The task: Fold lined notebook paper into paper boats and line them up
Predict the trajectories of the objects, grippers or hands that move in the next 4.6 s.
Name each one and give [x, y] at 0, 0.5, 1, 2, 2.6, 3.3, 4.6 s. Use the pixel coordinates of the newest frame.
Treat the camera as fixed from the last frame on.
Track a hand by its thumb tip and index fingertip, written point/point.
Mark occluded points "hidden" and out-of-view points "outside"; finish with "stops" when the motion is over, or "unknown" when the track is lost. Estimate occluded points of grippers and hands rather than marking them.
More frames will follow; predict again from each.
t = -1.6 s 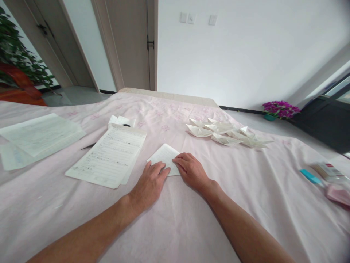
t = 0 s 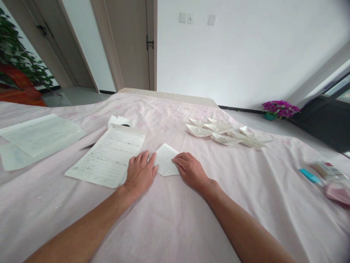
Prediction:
folded white notebook paper: [166, 159] [165, 160] [168, 159] [170, 160] [176, 181] [176, 183] [176, 189]
left hand: [155, 165]/[156, 154] [153, 163]/[153, 148] [165, 163]/[163, 156] [158, 165]/[157, 166] [165, 168]/[164, 169] [164, 171]/[162, 168] [164, 173]/[164, 176]
right hand: [178, 164]/[172, 162] [178, 164]/[171, 162] [178, 164]/[171, 162] [179, 162]/[178, 149] [181, 163]/[178, 151] [175, 163]/[171, 155] [183, 172]/[167, 166]

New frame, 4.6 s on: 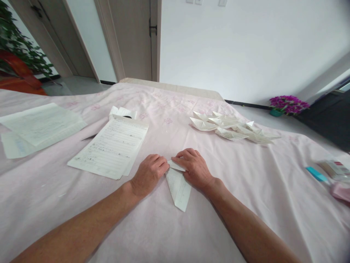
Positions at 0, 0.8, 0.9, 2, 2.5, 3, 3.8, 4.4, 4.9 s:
left hand: [167, 166]/[167, 169] [166, 168]/[168, 167] [168, 169]/[168, 167] [166, 174]/[170, 164] [166, 174]/[169, 164] [165, 174]/[169, 164] [167, 170]/[173, 160] [168, 169]/[172, 160] [169, 169]/[173, 166]
right hand: [186, 166]/[170, 160] [184, 165]/[175, 167] [184, 165]/[175, 167] [184, 166]/[174, 167] [185, 166]/[174, 166] [185, 167]/[174, 165] [185, 166]/[173, 164] [185, 165]/[173, 164] [189, 170]/[177, 167]

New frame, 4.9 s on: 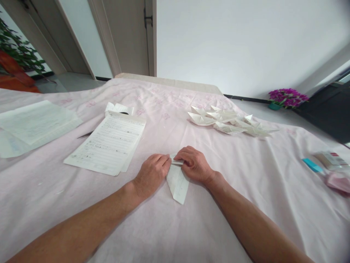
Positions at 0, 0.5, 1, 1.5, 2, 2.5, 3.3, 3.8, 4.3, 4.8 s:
folded white notebook paper: [177, 178] [177, 178] [179, 175] [184, 168] [178, 168] [179, 167] [180, 165] [180, 161] stops
left hand: [167, 164]/[172, 161] [166, 167]/[171, 161] [171, 169]/[175, 160] [170, 178]/[168, 181] [170, 167]/[177, 163] [166, 173]/[177, 166] [171, 176]/[173, 173] [172, 178]/[185, 172] [167, 182]/[183, 177] [169, 202]/[182, 187]
right hand: [187, 164]/[175, 161] [188, 168]/[172, 164] [190, 154]/[182, 149] [190, 147]/[183, 144] [185, 175]/[189, 174] [188, 173]/[190, 175] [190, 167]/[192, 171] [188, 166]/[192, 166] [189, 166]/[193, 163] [183, 166]/[188, 164]

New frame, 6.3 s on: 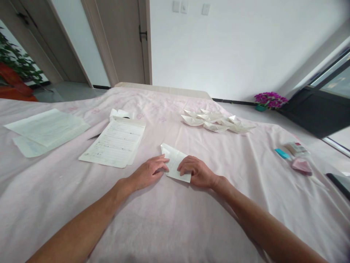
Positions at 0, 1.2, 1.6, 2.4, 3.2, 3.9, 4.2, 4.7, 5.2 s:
folded white notebook paper: [174, 163] [171, 154] stops
left hand: [162, 171]/[168, 172] [155, 171]/[166, 169] [155, 171]/[163, 170] [155, 170]/[164, 167] [160, 171]/[165, 171] [161, 170]/[166, 170] [161, 170]/[169, 167] [159, 171]/[167, 168] [158, 164]/[167, 162]
right hand: [185, 175]/[182, 178] [174, 172]/[168, 171] [172, 160]/[176, 166] [173, 160]/[177, 164] [175, 161]/[176, 164] [179, 157]/[181, 161] [179, 157]/[182, 161] [175, 164]/[180, 166] [179, 171]/[171, 172]

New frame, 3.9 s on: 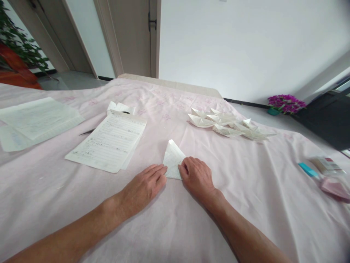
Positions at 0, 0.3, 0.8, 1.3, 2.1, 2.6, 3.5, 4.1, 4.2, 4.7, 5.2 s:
folded white notebook paper: [173, 160] [173, 160] [173, 160] [172, 162] [167, 162] [162, 159] [166, 159] [163, 160] stops
left hand: [160, 181]/[165, 181] [159, 182]/[169, 177] [157, 182]/[167, 179] [156, 173]/[168, 172] [147, 175]/[156, 175] [155, 170]/[157, 171] [153, 164]/[147, 173] [150, 164]/[146, 170] [148, 163]/[146, 170] [148, 161]/[147, 168] [146, 160]/[145, 167]
right hand: [182, 164]/[185, 170] [182, 164]/[185, 170] [177, 174]/[183, 177] [181, 183]/[171, 185] [181, 183]/[170, 182] [178, 177]/[171, 168] [178, 164]/[178, 158] [179, 163]/[173, 154] [178, 163]/[173, 156] [176, 161]/[173, 156] [177, 169]/[172, 158]

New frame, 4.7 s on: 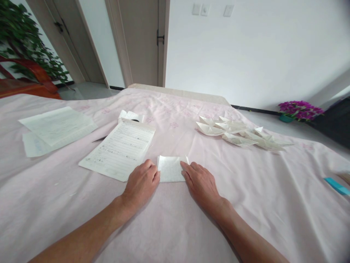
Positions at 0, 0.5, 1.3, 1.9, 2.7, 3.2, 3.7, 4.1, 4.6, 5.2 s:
left hand: [157, 170]/[156, 178] [155, 170]/[153, 177] [160, 169]/[153, 176] [159, 169]/[153, 173] [160, 170]/[153, 174] [159, 168]/[154, 172] [157, 168]/[155, 166] [160, 171]/[160, 170] stops
right hand: [185, 172]/[182, 165] [186, 180]/[181, 167] [185, 179]/[181, 168] [185, 178]/[180, 168] [185, 178]/[180, 168] [184, 178]/[181, 168] [184, 178]/[180, 168] [184, 178]/[180, 168] [183, 178]/[180, 168] [181, 176]/[180, 166]

